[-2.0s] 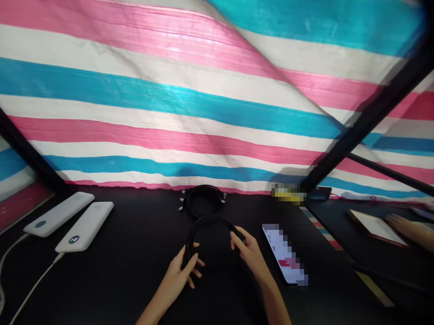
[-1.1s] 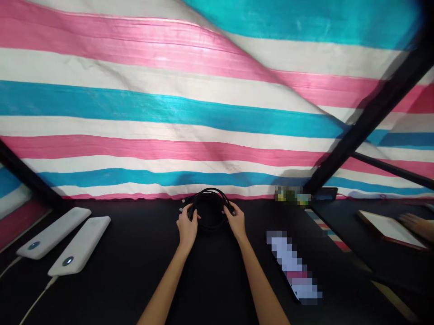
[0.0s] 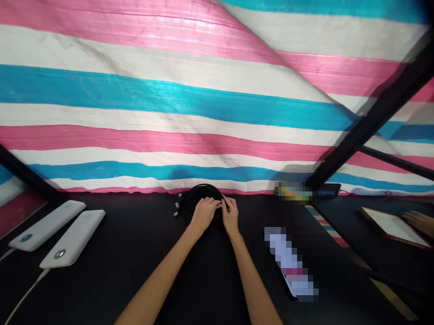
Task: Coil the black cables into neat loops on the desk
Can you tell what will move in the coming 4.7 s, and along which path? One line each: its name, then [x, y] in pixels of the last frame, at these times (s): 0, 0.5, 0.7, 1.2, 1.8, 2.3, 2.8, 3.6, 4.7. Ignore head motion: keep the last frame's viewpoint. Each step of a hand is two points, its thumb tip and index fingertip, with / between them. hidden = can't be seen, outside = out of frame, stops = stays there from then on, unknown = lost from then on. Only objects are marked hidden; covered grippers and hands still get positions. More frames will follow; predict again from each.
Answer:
left hand: [218, 204]/[222, 202] [198, 233]/[191, 228] [199, 231]/[197, 226] [196, 228]/[195, 221] [195, 227]/[200, 224] [193, 241]/[196, 241] [193, 241]/[198, 242] [188, 234]/[188, 242] [184, 271]/[181, 274]
right hand: [224, 201]/[222, 194] [219, 204]/[223, 193] [221, 204]/[221, 194] [221, 201]/[219, 194] [229, 203]/[225, 197] [227, 221]/[221, 218] [205, 230]/[206, 231] [190, 234]/[197, 235] [233, 260]/[234, 248]

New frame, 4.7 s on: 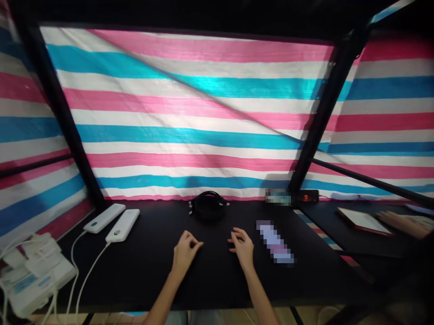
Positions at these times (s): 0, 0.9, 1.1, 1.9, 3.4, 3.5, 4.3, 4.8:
left hand: [199, 241]/[196, 246] [205, 243]/[202, 248] [203, 241]/[203, 245] [201, 237]/[199, 241] [198, 235]/[197, 238] [199, 236]/[196, 241] [200, 235]/[198, 238] [211, 220]/[211, 210]
right hand: [230, 232]/[232, 229] [229, 232]/[231, 229] [226, 231]/[230, 229] [227, 230]/[228, 229] [221, 247]/[219, 240] [221, 247]/[219, 241] [223, 225]/[225, 222] [222, 212]/[225, 206]

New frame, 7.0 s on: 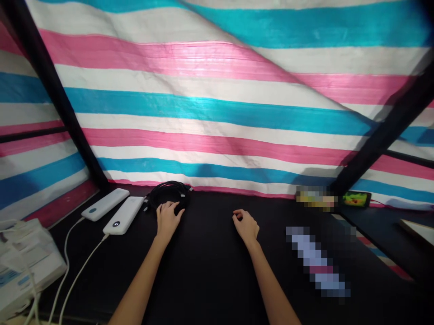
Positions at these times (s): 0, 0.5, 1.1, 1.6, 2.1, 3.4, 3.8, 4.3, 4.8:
black cable: [168, 196] [171, 194] [171, 194] [156, 160] [158, 162] outside outside outside outside
left hand: [181, 208]/[180, 203] [183, 203]/[182, 203] [179, 199]/[177, 204] [163, 168]/[164, 166] unknown
right hand: [236, 216]/[235, 214] [235, 216]/[233, 214] [235, 216]/[232, 215] [235, 215]/[231, 212] [239, 221]/[220, 217] unknown

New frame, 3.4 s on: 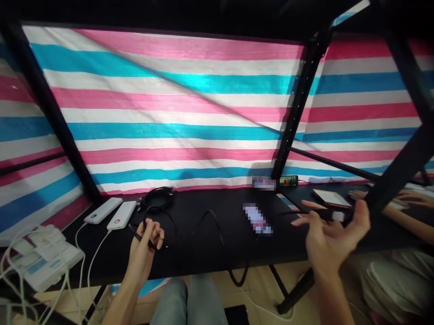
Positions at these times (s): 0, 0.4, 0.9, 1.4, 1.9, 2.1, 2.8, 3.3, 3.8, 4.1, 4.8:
black cable: [210, 221] [216, 230] [222, 233] [228, 232] [228, 235] [211, 248] [176, 243] [192, 241] [186, 254] [172, 241] [197, 240]
left hand: [155, 223]/[154, 226] [171, 211]/[182, 207] [216, 217]/[214, 229] [223, 243]/[229, 246] [191, 225]/[188, 216] [203, 220]/[217, 219] [121, 202]/[132, 199] [162, 237]/[159, 196] [187, 214]/[186, 216] [161, 193]/[160, 194] [174, 198]/[182, 204]
right hand: [310, 212]/[355, 199] [298, 222]/[291, 222] [237, 233]/[236, 226] [228, 229]/[227, 215] [242, 224]/[237, 208] [209, 245]/[204, 228] [228, 260]/[223, 232] [234, 236]/[224, 229] [215, 257]/[217, 265] [219, 288]/[222, 286] [247, 230]/[249, 225]

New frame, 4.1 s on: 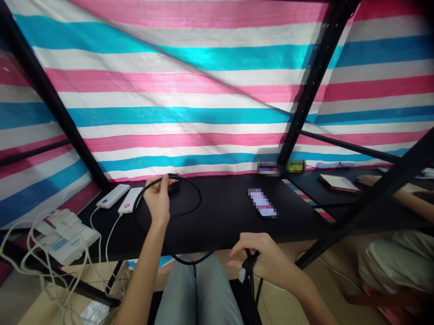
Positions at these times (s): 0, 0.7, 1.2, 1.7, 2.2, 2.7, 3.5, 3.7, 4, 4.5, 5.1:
black cable: [182, 221] [207, 220] [217, 239] [221, 246] [233, 237] [207, 216] [209, 208] [217, 197] [217, 195] [212, 198] [224, 216]
left hand: [168, 176]/[167, 178] [182, 180]/[190, 186] [204, 193]/[200, 216] [205, 213]/[206, 222] [217, 212]/[221, 211] [207, 194]/[205, 191] [195, 189]/[201, 188] [194, 190]/[193, 185] [201, 193]/[203, 196] [210, 200]/[211, 197] [205, 216]/[211, 213]
right hand: [229, 262]/[232, 260] [257, 211]/[258, 206] [232, 212]/[240, 219] [228, 206]/[230, 201] [242, 202]/[242, 195] [242, 204]/[247, 192] [223, 191]/[220, 205] [241, 188]/[233, 196] [240, 187]/[233, 195] [227, 198]/[222, 206] [233, 212]/[227, 196]

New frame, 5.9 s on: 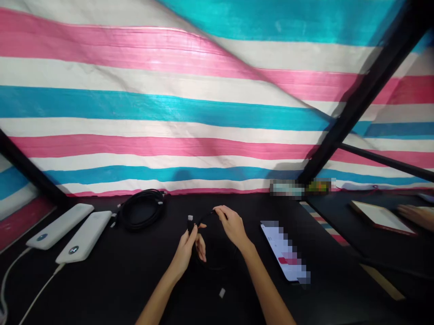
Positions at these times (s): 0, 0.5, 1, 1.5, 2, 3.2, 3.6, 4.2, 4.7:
black cable: [216, 241] [204, 249] [206, 259] [202, 240] [201, 241] [198, 237] [198, 237] [204, 234] [205, 225]
left hand: [196, 224]/[204, 225] [192, 224]/[198, 221] [205, 240]/[205, 223] [197, 218]/[196, 221] [192, 217]/[192, 220] [194, 218]/[193, 227] [191, 213]/[187, 229] [195, 212]/[191, 226] [192, 216]/[190, 213]
right hand: [218, 208]/[212, 210] [205, 216]/[201, 218] [196, 232]/[197, 228] [207, 218]/[209, 210] [207, 219]/[210, 221] [210, 217]/[209, 222] [211, 211]/[206, 217] [211, 210]/[211, 215] [216, 206]/[217, 207]

